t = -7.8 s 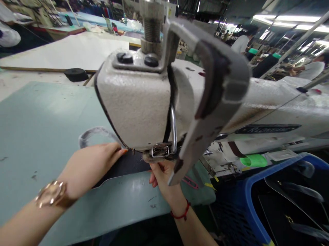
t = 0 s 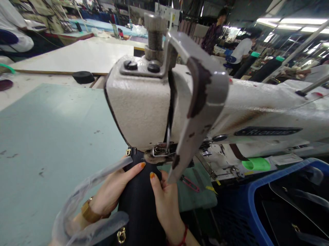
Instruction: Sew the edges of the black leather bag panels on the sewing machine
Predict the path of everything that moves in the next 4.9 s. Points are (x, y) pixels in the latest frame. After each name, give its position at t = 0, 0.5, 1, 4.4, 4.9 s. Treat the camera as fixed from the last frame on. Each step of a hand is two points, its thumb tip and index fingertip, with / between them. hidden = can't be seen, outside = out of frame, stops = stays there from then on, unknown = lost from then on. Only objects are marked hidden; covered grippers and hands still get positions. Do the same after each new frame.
black leather bag panel with wrapped handle: (140, 202) (139, 194) (135, 185) hidden (137, 186)
left hand: (143, 162)/(145, 157) (145, 150)/(150, 147) (146, 147)/(149, 138) unknown
right hand: (153, 173)/(149, 183) (153, 162)/(147, 173) (156, 161)/(157, 175) unknown

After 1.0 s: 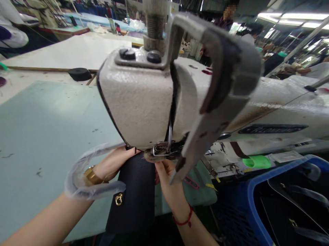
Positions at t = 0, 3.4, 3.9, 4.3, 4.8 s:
black leather bag panel with wrapped handle: (135, 184) hidden (137, 185) (135, 183) (135, 175)

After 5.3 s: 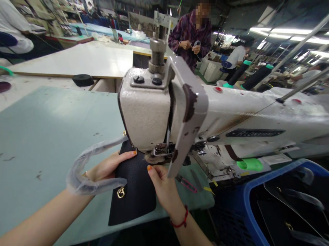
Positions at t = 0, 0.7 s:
black leather bag panel with wrapped handle: (134, 178) (144, 176)
left hand: (138, 155)/(144, 153) (142, 167)/(142, 159)
right hand: (149, 166)/(146, 179) (162, 164)/(166, 173)

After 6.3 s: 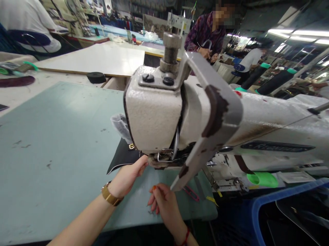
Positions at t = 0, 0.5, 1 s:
black leather bag panel with wrapped handle: (131, 152) (121, 179) (120, 175)
left hand: (149, 154)/(140, 169) (148, 166)/(151, 162) (105, 213)/(106, 187)
right hand: (153, 185)/(149, 193) (153, 186)/(150, 197) (154, 168)/(149, 180)

